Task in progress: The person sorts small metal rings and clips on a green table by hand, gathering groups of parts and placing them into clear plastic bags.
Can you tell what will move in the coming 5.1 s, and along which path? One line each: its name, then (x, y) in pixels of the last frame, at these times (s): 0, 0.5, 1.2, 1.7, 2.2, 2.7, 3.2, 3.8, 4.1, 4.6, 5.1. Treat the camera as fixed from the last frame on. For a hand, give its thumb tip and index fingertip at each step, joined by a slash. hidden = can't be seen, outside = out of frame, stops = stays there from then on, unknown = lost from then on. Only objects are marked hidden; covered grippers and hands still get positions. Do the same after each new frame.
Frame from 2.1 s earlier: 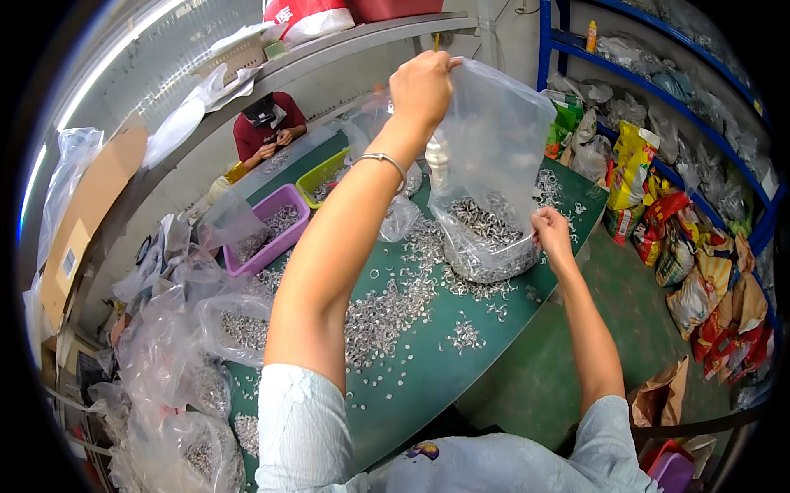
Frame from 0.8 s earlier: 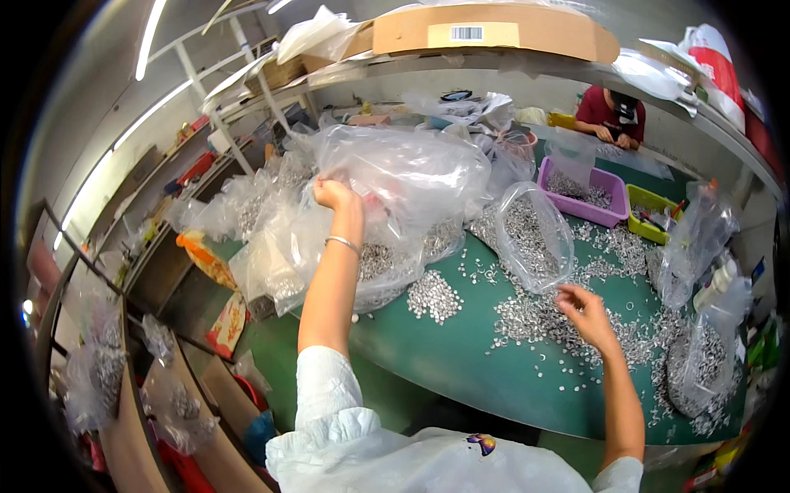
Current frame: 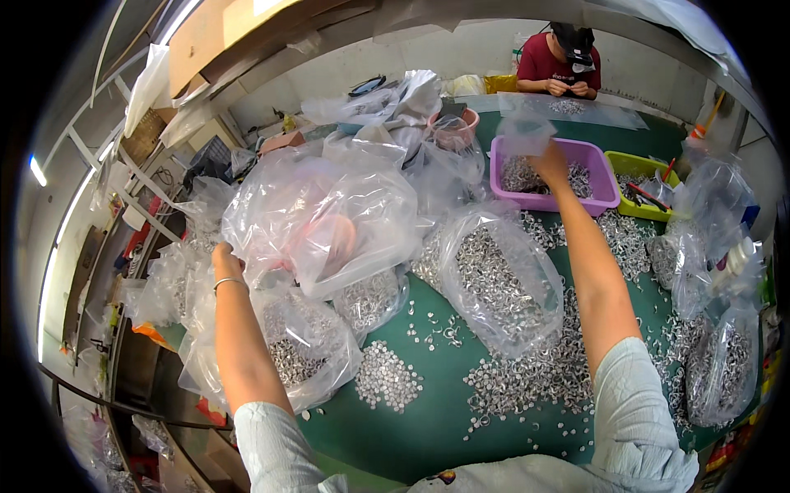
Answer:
small clear plastic parts bag: (525, 150) (550, 121) (628, 401) outside outside outside outside (604, 441) (555, 361) (501, 270) (504, 263)
left hand: (225, 242)/(228, 244) (215, 194)/(208, 196) (499, 418)/(494, 373) (524, 459)/(529, 449) (560, 467)/(555, 465) (580, 464)/(579, 459) (567, 449)/(564, 446) (524, 343)/(486, 308) (458, 251)/(446, 241) (452, 278)/(484, 289) (450, 258)/(435, 251)
right hand: (525, 156)/(543, 139) (572, 88)/(576, 85) (688, 313)/(670, 310) (602, 489)/(626, 460) outside outside unknown

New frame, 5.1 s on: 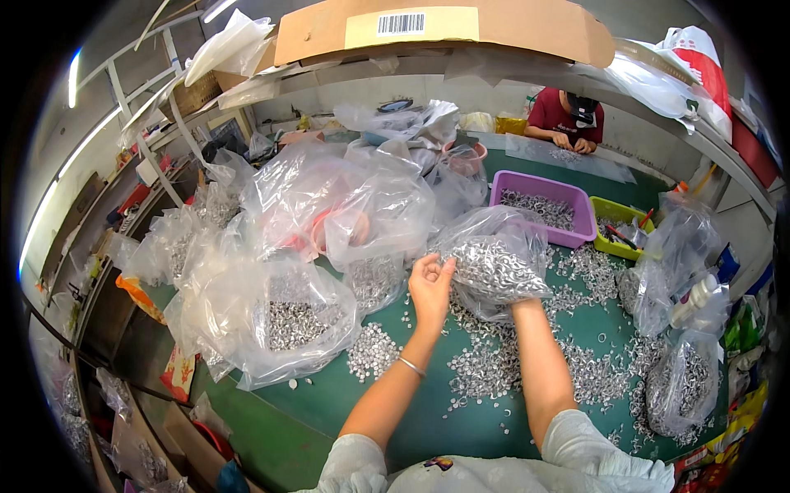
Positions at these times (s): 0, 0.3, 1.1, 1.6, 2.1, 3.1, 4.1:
small clear plastic parts bag: (494, 265) (491, 266) (506, 257) (508, 255) (490, 242) (520, 218) (245, 186)
left hand: (449, 258)/(436, 252) (449, 258)/(448, 282) (459, 198)/(469, 228) (512, 179)/(504, 208) (488, 299)/(488, 324) (511, 307)/(510, 332) (235, 225)/(235, 211)
right hand: (506, 246)/(495, 235) (508, 246)/(496, 234) (514, 227)/(498, 217) (510, 274)/(527, 243) (512, 224)/(513, 227) (575, 188)/(575, 187) (482, 377)/(479, 346)

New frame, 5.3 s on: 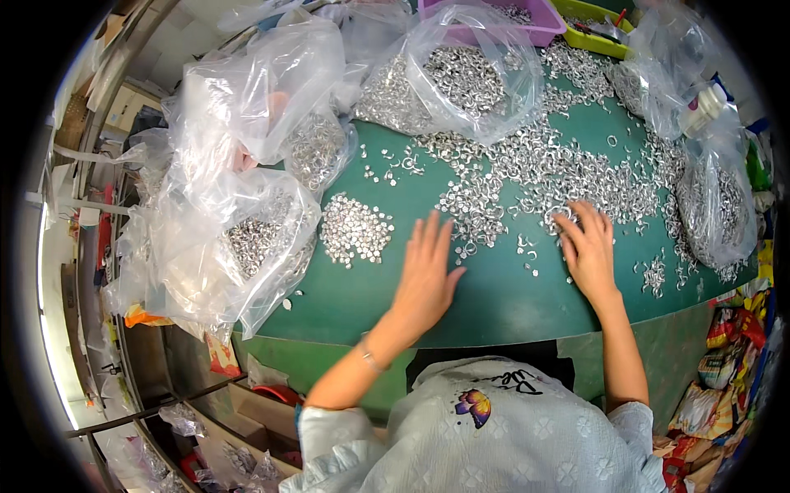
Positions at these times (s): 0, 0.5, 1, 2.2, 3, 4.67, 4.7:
small bunch of silver metal clips: hidden hidden hidden hidden (466, 282) (463, 311) (465, 311)
left hand: (455, 272)/(448, 224) (468, 287)/(487, 261) (453, 264)/(468, 237) (481, 287)/(487, 265) (460, 289)/(463, 272) (467, 325)/(464, 301) (468, 324)/(465, 299)
right hand: (567, 237)/(558, 217) (543, 248)/(539, 240) (548, 256)/(541, 237) (505, 264)/(501, 248) (523, 264)/(521, 250) (486, 310)/(483, 301) (486, 313)/(483, 304)

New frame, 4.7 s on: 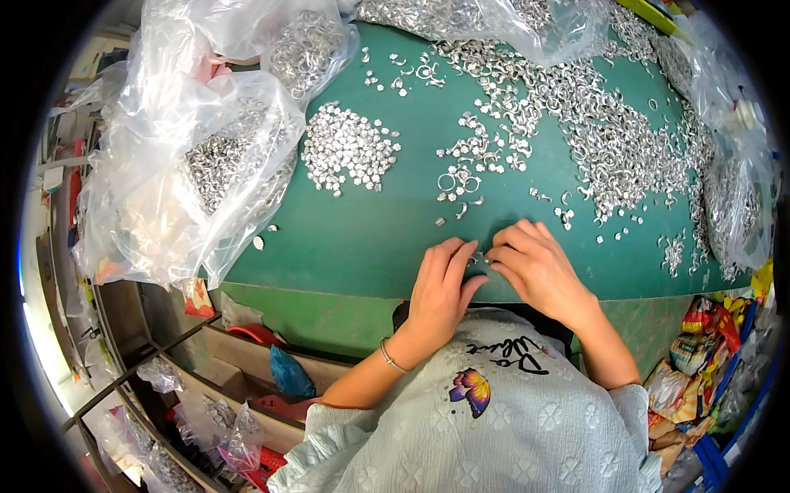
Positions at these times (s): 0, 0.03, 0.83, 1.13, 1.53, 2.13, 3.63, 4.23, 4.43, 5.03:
silver metal ring: (472, 184) (472, 184) (472, 184) (472, 184) (472, 184) (472, 184) (472, 184) (472, 184) (472, 184) (525, 213)
small bunch of silver metal clips: (474, 259) (476, 259) (443, 264) (434, 261) (475, 268) hidden hidden hidden hidden (425, 250)
small bunch of curved silver metal pieces: hidden hidden hidden hidden (493, 261) (603, 252) (638, 256) stops
left hand: (477, 275)/(478, 247) (478, 275)/(479, 245) (446, 272)/(449, 262) (438, 267)/(439, 255) (475, 279)/(478, 247) (478, 258)/(507, 227) (491, 267)/(508, 245) (485, 262)/(499, 232) (501, 261)/(517, 241) (431, 261)/(441, 251)
right hand: (502, 260)/(501, 249) (503, 264)/(501, 253) (495, 241)/(492, 224) (496, 225)/(496, 215) (499, 275)/(495, 248) (597, 258)/(602, 254) (552, 215)/(560, 208) (526, 236)/(534, 225) (537, 244)/(541, 236) (536, 207)/(537, 190)

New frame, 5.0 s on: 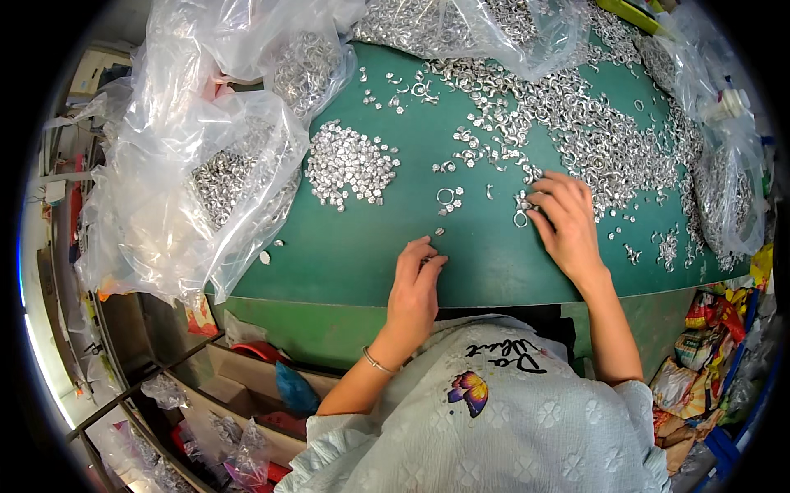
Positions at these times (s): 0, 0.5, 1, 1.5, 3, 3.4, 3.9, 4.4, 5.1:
silver metal ring: (521, 219) (520, 219) (520, 219) (560, 200) hidden hidden hidden hidden hidden
small bunch of silver metal clips: (427, 259) (429, 257) (411, 252) (405, 250) (405, 250) (407, 247) (416, 249) stops
left hand: (433, 270)/(442, 259) (430, 274)/(446, 252) (421, 262)/(431, 245) (459, 227)/(465, 202) (461, 265)/(467, 247) (458, 267)/(461, 248) (446, 263)/(436, 234) (444, 265)/(438, 252) (418, 259)/(416, 241)
right hand: (531, 213)/(532, 196) (483, 253)/(481, 244) (622, 250)/(626, 244) (570, 210)/(562, 192) (483, 209)/(484, 201) (468, 166)/(462, 160) (470, 231)/(469, 223) (479, 229)/(482, 221) (604, 221)/(607, 218)

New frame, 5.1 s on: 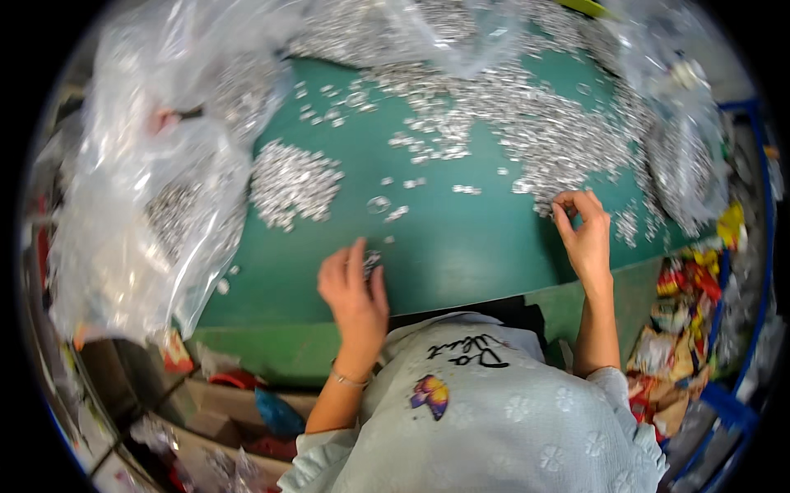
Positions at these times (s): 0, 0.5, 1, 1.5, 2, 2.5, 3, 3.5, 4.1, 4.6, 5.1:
small bunch of silver metal clips: (372, 263) (349, 259) (328, 255) (326, 254) (324, 273) stops
small bunch of curved silver metal pieces: (588, 236) (587, 236) (618, 222) hidden hidden hidden hidden hidden hidden hidden hidden
left hand: (372, 269)/(368, 251) (358, 262)/(354, 250) (332, 254)/(326, 243) (330, 253)/(319, 237) (397, 173)/(408, 135) (431, 213)/(435, 184) (438, 231)/(446, 201) (444, 253)/(447, 232) (474, 258)/(481, 241) (463, 255)/(464, 236) (465, 259)/(471, 234)
right hand: (557, 208)/(560, 205) (571, 241)/(589, 222) (610, 225)/(629, 210) (558, 193)/(570, 167) (501, 176)/(493, 156) (463, 207)/(460, 194) (481, 182)/(477, 174) (459, 257)/(457, 246) (473, 161)/(476, 156) (462, 133)/(465, 125) (435, 134)/(439, 124)

